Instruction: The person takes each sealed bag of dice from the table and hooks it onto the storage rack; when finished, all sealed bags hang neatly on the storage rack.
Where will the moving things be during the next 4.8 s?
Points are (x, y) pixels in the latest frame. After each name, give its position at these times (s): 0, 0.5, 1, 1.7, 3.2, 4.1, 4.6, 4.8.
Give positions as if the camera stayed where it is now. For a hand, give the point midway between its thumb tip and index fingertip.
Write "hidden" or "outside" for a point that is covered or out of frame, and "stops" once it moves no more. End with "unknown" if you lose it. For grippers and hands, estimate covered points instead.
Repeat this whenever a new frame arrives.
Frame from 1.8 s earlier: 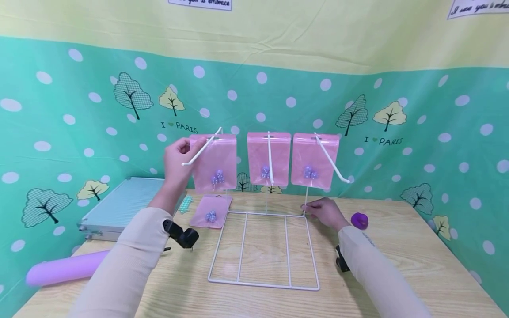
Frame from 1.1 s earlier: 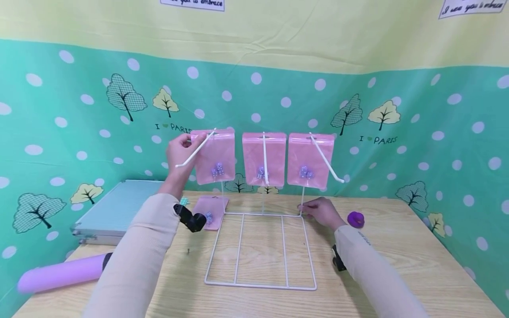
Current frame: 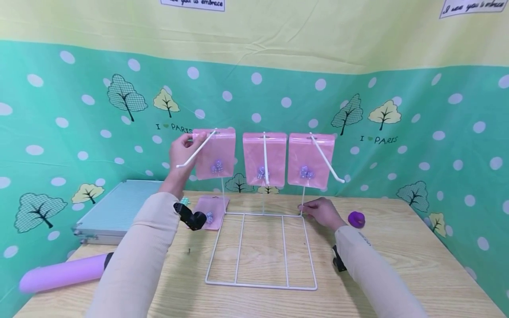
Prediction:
left hand: (200, 135) (191, 138) (181, 161) (189, 195) (193, 208) (195, 206) stops

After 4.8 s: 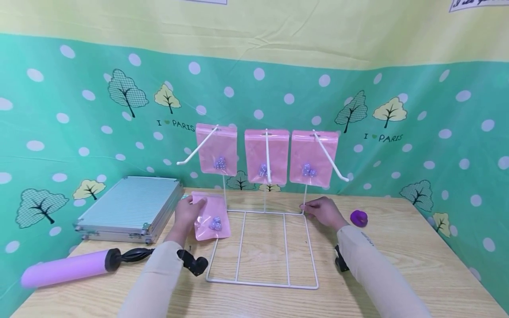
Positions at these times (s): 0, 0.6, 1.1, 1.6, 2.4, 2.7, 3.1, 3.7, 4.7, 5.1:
pink sealed bag of dice: (211, 216) (213, 220) (213, 221) (215, 221) (199, 212) (191, 206) (184, 198) (187, 199) (199, 176) (205, 169)
left hand: (196, 200) (200, 200) (203, 201) (207, 203) (184, 193) (173, 183) (165, 170) (168, 169) (184, 154) (191, 149)

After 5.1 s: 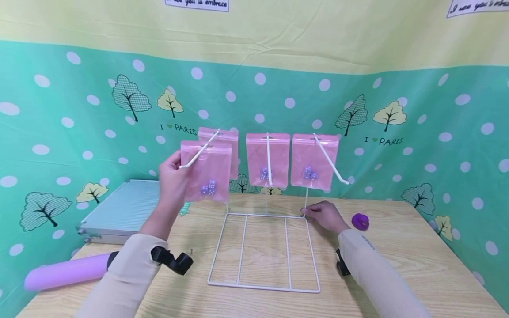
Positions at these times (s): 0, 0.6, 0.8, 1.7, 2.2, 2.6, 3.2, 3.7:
pink sealed bag of dice: (207, 171) (212, 165) (214, 164) (217, 157) stops
left hand: (193, 151) (198, 149) (199, 145) (201, 141) (200, 145) (204, 150) (196, 157) (195, 160)

